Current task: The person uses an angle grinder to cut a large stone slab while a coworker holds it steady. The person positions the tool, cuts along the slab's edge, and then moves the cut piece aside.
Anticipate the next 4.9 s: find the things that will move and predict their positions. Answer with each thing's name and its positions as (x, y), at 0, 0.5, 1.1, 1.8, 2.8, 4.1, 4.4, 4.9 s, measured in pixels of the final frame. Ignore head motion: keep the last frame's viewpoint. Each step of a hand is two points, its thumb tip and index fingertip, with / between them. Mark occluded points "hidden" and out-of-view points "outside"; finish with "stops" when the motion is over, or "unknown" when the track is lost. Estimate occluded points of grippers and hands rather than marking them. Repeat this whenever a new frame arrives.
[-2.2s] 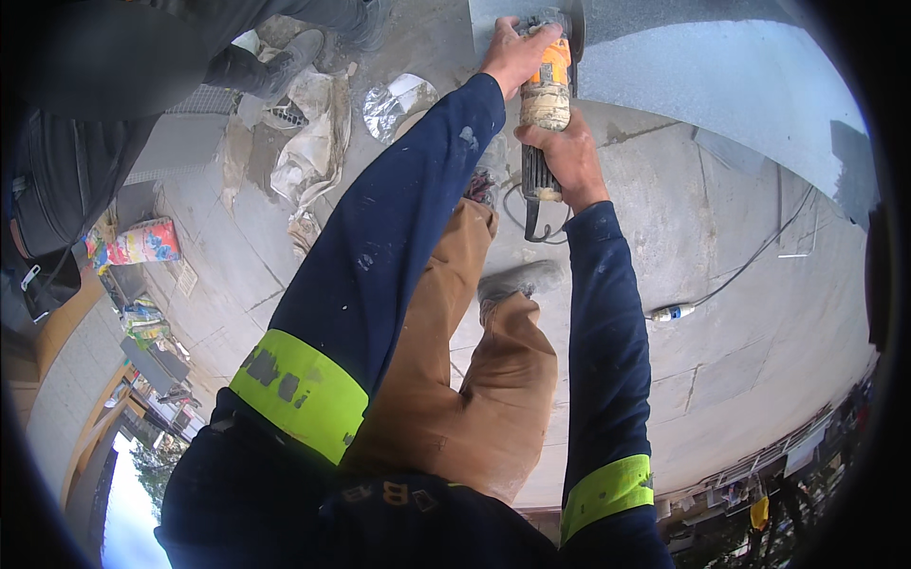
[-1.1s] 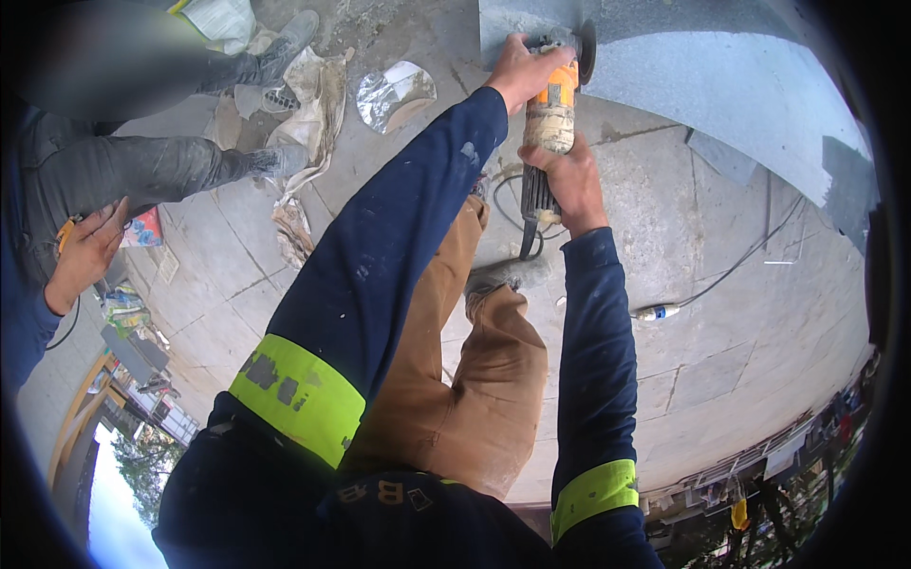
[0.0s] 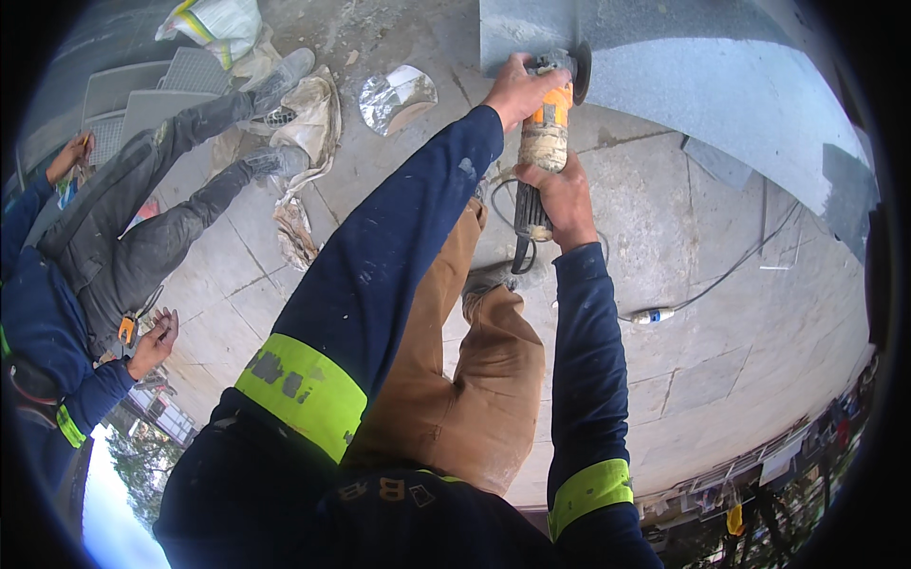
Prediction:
orange angle grinder: (544, 139) (544, 142) (543, 142) (543, 296) (649, 560) (580, 517) (562, 525) (548, 497)
left hand: (569, 75)/(531, 60) (567, 79)/(529, 63) (567, 81)/(531, 64) (553, 239)/(527, 221) outside/(685, 537) (592, 530)/(610, 497) (576, 541)/(594, 504) (563, 502)/(570, 471)
right hand: (520, 170)/(536, 156) (521, 171)/(536, 158) (520, 172)/(535, 157) (521, 337)/(542, 303) (597, 564)/(650, 544) (536, 522)/(591, 517) (518, 529)/(577, 524) (504, 514)/(562, 498)

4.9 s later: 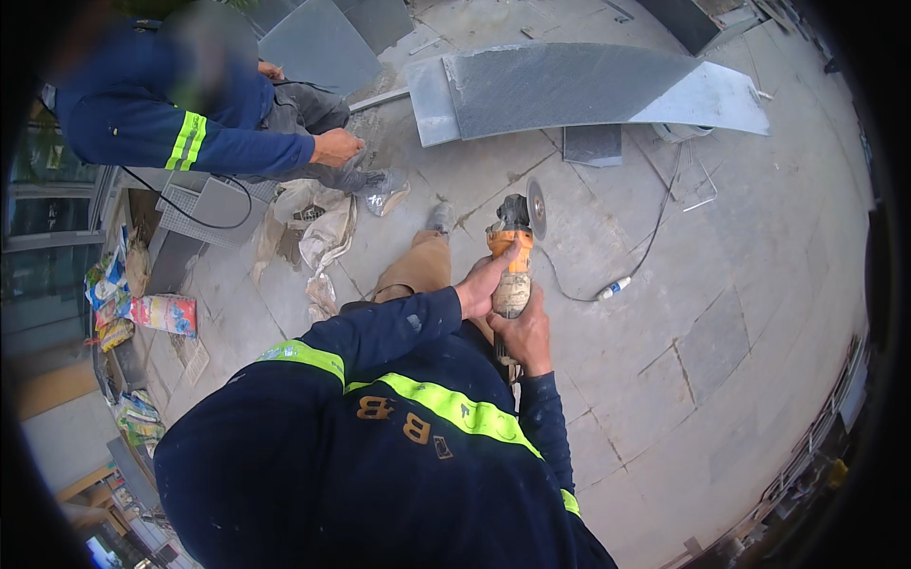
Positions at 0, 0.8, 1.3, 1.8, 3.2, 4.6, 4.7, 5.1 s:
orange angle grinder: (511, 279) (445, 247) (447, 206) (445, 212) (447, 205) (471, 276) (489, 285) (568, 335)
left hand: (510, 248)/(521, 266) (456, 226)/(456, 235) (456, 190)/(455, 199) (439, 182)/(455, 201) (437, 176)/(461, 196) (471, 248)/(485, 264) (491, 255)/(502, 278) (515, 225)/(510, 248)
right hand: (489, 320)/(527, 282) (433, 268)/(452, 251) (434, 217)/(448, 215) (430, 228)/(455, 221) (435, 228)/(461, 214) (469, 312)/(464, 312) (484, 310)/(475, 313) (571, 358)/(547, 349)

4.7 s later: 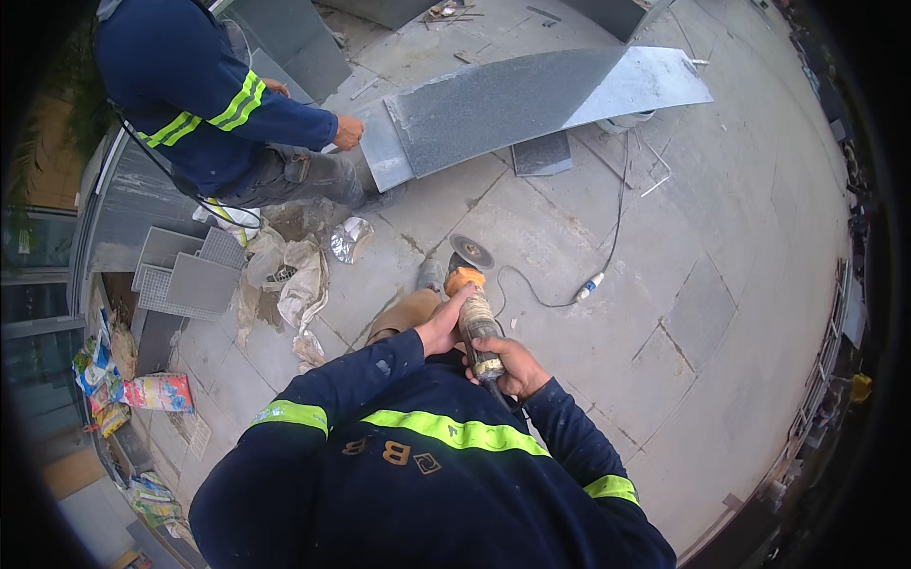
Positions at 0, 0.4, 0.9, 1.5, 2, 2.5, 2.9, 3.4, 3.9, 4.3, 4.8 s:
orange angle grinder: (475, 313) (564, 333) (735, 381) (784, 277) (794, 226) (799, 184) (805, 132) (780, 44) (698, 24) (655, 40) (644, 46)
left hand: (471, 283)/(486, 302) (489, 249)/(488, 272) (496, 188)/(487, 200) (523, 163)/(513, 168) (607, 101)/(603, 106) (672, 105)/(668, 108) (665, 129)/(657, 133) (706, 59)/(704, 61) (706, 79)/(705, 81) (671, 72)/(669, 73) (646, 61)/(640, 62)
right hand: (477, 340)/(468, 343) (568, 366)/(543, 361) (704, 429)/(694, 407) (761, 320)/(747, 312) (784, 264)/(774, 258) (796, 210)/(790, 211) (803, 149)/(800, 151) (783, 56)/(781, 60) (707, 35)/(704, 36) (667, 45)/(661, 46) (655, 49)/(647, 48)

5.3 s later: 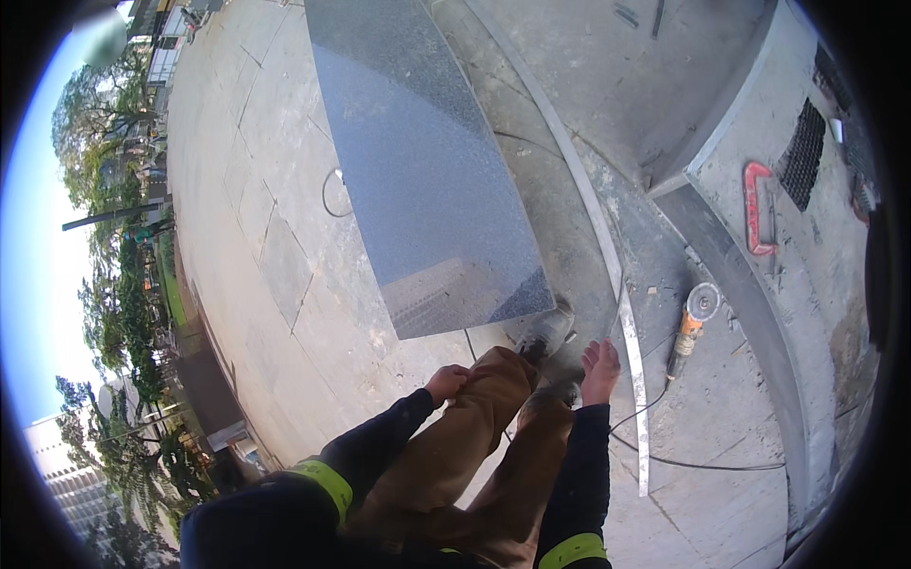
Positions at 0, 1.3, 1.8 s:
large gray stone slab: (406, 135) (366, 71) (373, 52)
left hand: (468, 381)/(470, 376) (410, 253)/(444, 249) (416, 261)/(436, 275)
right hand: (612, 341)/(604, 341) (564, 192)/(558, 204) (596, 207)/(600, 245)

